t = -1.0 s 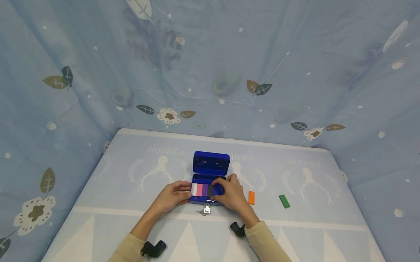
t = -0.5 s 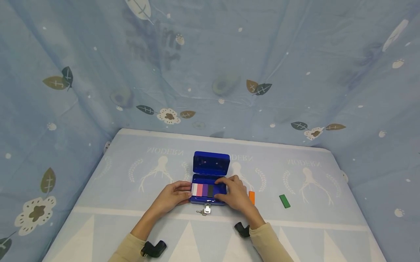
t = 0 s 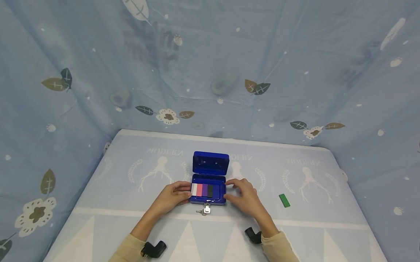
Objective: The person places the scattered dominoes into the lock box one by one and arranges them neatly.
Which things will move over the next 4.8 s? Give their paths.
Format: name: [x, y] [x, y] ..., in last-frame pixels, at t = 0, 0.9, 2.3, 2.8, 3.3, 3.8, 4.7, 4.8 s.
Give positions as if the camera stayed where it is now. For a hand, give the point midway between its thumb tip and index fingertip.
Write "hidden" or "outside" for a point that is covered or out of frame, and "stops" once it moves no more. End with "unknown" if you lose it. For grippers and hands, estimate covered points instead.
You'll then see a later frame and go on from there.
orange domino: [251, 196] [251, 196] hidden [249, 197] [240, 192] [233, 190] [218, 190] [217, 190]
right hand: [223, 191] [244, 193] unknown

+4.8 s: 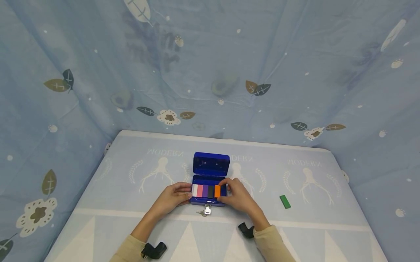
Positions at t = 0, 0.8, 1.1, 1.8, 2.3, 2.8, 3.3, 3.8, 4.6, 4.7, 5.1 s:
right hand: [216, 193] [215, 194] [215, 194] [219, 192] [228, 192] [242, 193] [259, 195] [275, 195] [284, 202] stops

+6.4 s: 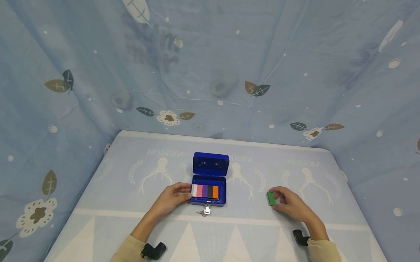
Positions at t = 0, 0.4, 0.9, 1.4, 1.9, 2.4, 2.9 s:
green domino: [271, 199] [263, 199] [251, 196] [241, 193] [229, 190] [223, 190] hidden
right hand: [269, 200] [261, 200] [250, 197] [238, 194] [227, 191] [219, 191] unknown

